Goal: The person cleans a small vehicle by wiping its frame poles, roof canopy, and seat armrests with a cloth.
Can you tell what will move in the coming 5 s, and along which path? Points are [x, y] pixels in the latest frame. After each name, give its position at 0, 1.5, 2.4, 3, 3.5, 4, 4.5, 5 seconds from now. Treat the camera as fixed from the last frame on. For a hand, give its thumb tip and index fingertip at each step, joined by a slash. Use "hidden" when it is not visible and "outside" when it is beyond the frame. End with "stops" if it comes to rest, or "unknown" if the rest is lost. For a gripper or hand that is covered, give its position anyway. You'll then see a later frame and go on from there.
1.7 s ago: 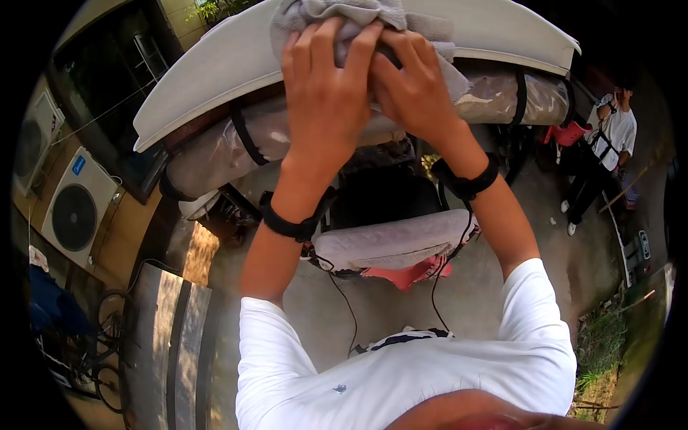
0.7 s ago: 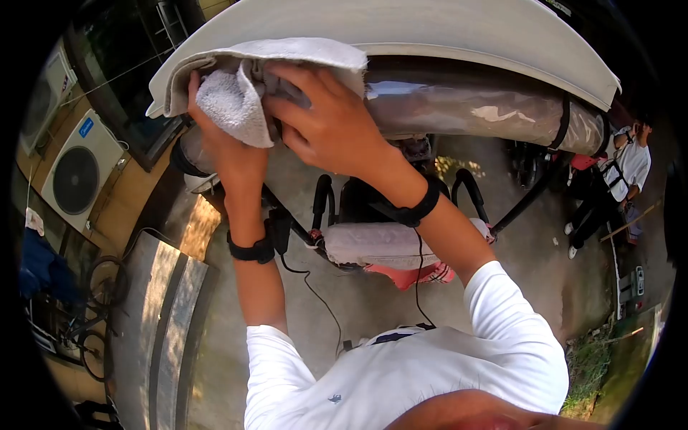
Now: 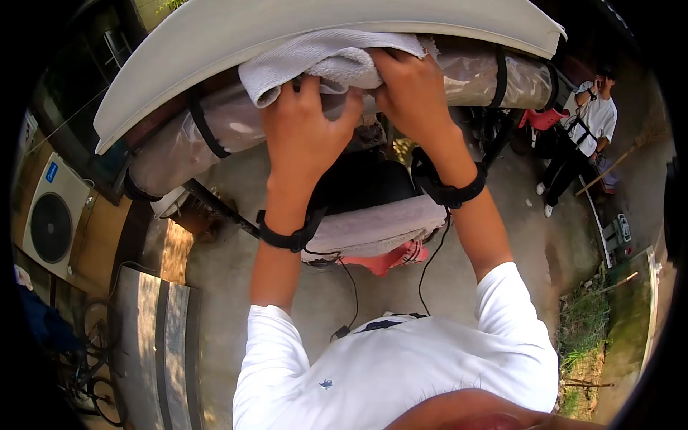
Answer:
light grey cloth: [328, 60] [210, 129] [491, 109] [377, 76] [284, 128] [286, 170] [206, 201] [203, 212]
left hand: [355, 93]/[324, 68] [212, 203]/[211, 191] [456, 117]/[459, 106] [326, 131]/[343, 108] [252, 171]/[257, 142] [273, 165]/[281, 149] [198, 202]/[173, 189] [193, 210]/[178, 201]
right hand: [380, 80]/[361, 49] [215, 143]/[211, 124] [492, 115]/[494, 101] [368, 106]/[373, 83] [301, 176]/[298, 158] [297, 175]/[288, 159] [214, 208]/[196, 160] [215, 204]/[205, 165]

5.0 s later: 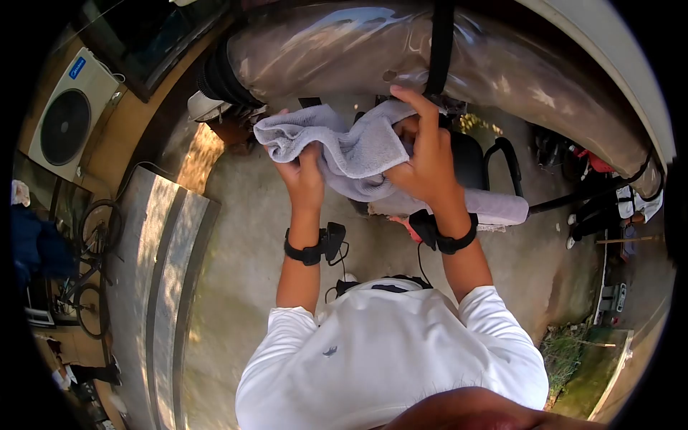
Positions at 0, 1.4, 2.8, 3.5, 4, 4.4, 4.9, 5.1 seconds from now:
light grey cloth: [342, 148] [304, 126] [326, 140] [315, 145] [328, 173] [347, 193] [322, 163] [324, 146]
left hand: [312, 137]/[286, 116] [275, 134]/[276, 120] [320, 160]/[317, 138] [329, 181]/[306, 154] [334, 194]/[325, 177] [359, 216]/[354, 217] [345, 177]/[294, 163] [345, 151]/[298, 141]
right hand: [375, 147]/[391, 89] [325, 133]/[335, 105] [327, 144]/[336, 138] [312, 137]/[321, 114] [320, 166]/[325, 146] [337, 184]/[340, 171] [335, 159]/[330, 151] [348, 141]/[329, 145]

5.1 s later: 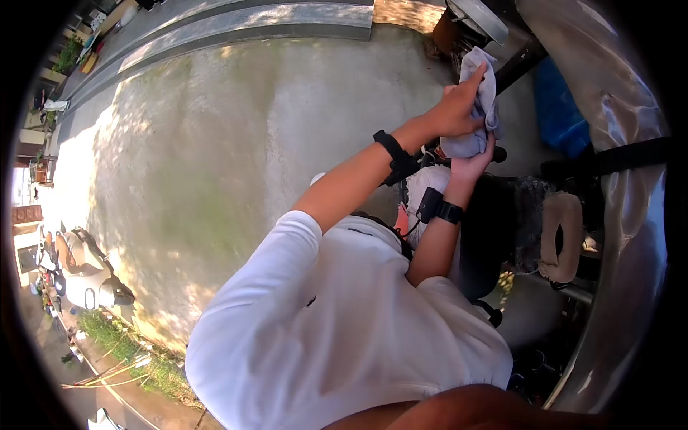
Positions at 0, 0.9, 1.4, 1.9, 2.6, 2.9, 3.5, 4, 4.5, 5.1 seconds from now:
light grey cloth: [482, 102] [479, 104] [480, 110] [417, 143] [400, 162] [362, 185] [392, 341] outside outside [468, 395]
left hand: [484, 123]/[482, 68] [490, 80]/[489, 62] [482, 107]/[482, 85] [421, 143]/[427, 135] [419, 145]/[428, 142] [399, 170]/[400, 172] [374, 341]/[399, 352] outside outside outside
right hand: [491, 130]/[480, 112] [490, 131]/[481, 108] [479, 119]/[474, 102] [409, 152]/[416, 150] [377, 177]/[380, 181] [354, 203]/[353, 214] [367, 319]/[392, 322] [425, 420]/outside outside [461, 403]/[471, 419]

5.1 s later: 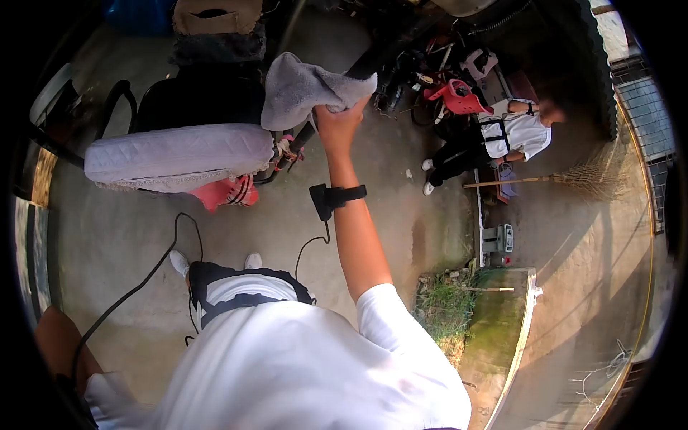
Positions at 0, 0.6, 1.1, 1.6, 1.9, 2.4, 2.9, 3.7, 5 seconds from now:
light grey cloth: [306, 88] [327, 81] [308, 103] [343, 109] [325, 86] [284, 144] [305, 94] [299, 134] [291, 128]
right hand: [319, 95]/[360, 77] [364, 52]/[397, 39] [315, 98]/[338, 92] [361, 47]/[394, 37] [335, 70]/[343, 59] [286, 147]/[300, 129] [313, 104]/[340, 89] [304, 143]/[298, 123] [291, 126]/[279, 125]

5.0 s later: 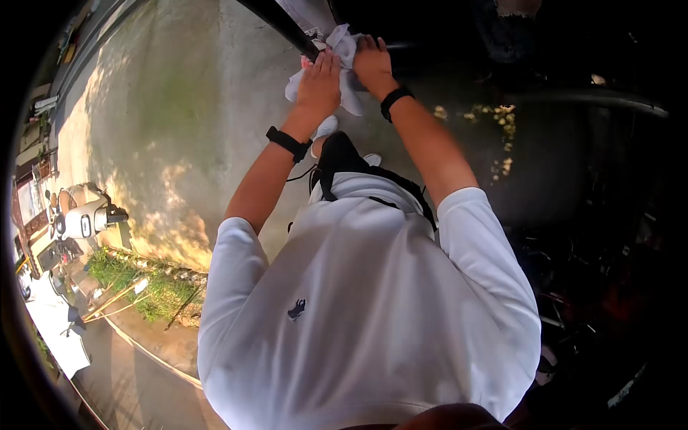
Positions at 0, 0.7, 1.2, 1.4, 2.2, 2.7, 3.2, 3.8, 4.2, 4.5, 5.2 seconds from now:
light grey cloth: [340, 54] [390, 41] [418, 51] [419, 49] [422, 44] [406, 48] [407, 55] [412, 43] [410, 47] [418, 53] [426, 46]
left hand: [341, 83]/[340, 59] [422, 74]/[421, 40] [437, 62]/[443, 30] [421, 67]/[431, 34] [397, 61]/[383, 37] [398, 48]/[394, 36] [406, 60]/[394, 51] [406, 53]/[403, 34] [410, 59]/[400, 43] [414, 59]/[402, 48] [422, 60]/[419, 38]
right hand: [357, 61]/[354, 48] [418, 47]/[415, 35] [451, 55]/[444, 37] [436, 60]/[436, 36] [418, 69]/[404, 35] [415, 61]/[399, 33] [418, 60]/[403, 48] [427, 58]/[419, 34] [421, 57]/[413, 37] [425, 56]/[404, 35] [441, 75]/[437, 35]

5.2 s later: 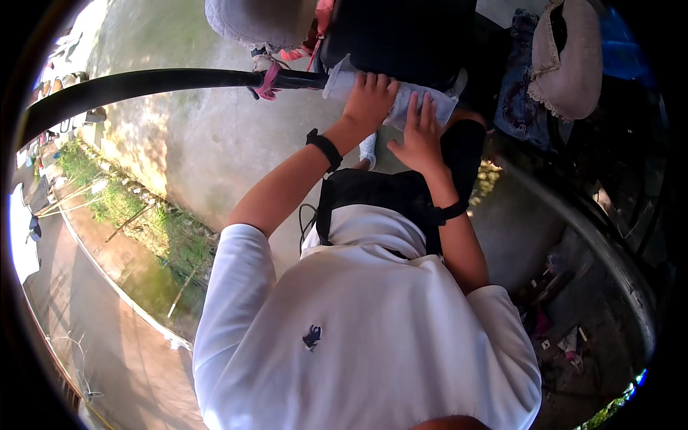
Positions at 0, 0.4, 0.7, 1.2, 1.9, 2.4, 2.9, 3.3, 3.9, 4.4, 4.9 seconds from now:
light grey cloth: [396, 99] [407, 98] [401, 95] [392, 89] [390, 91] [375, 90] [427, 114] [423, 112] [335, 79] [342, 75] [317, 63]
left hand: [384, 111]/[392, 85] [404, 116]/[401, 92] [411, 117]/[407, 92] [336, 64]/[323, 69] [324, 47]/[310, 54] [324, 40]/[311, 52] [327, 42]/[316, 53] [325, 41]/[315, 52] [358, 133]/[338, 101] [321, 92]/[335, 65] [312, 90]/[319, 60]
right hand: [395, 138]/[415, 93] [411, 120]/[413, 84] [413, 120]/[416, 85] [393, 114]/[400, 80] [405, 115]/[408, 80] [343, 100]/[351, 69] [428, 128]/[439, 112] [420, 125]/[434, 117] [346, 108]/[345, 95] [390, 73]/[398, 81] [398, 76]/[402, 81]

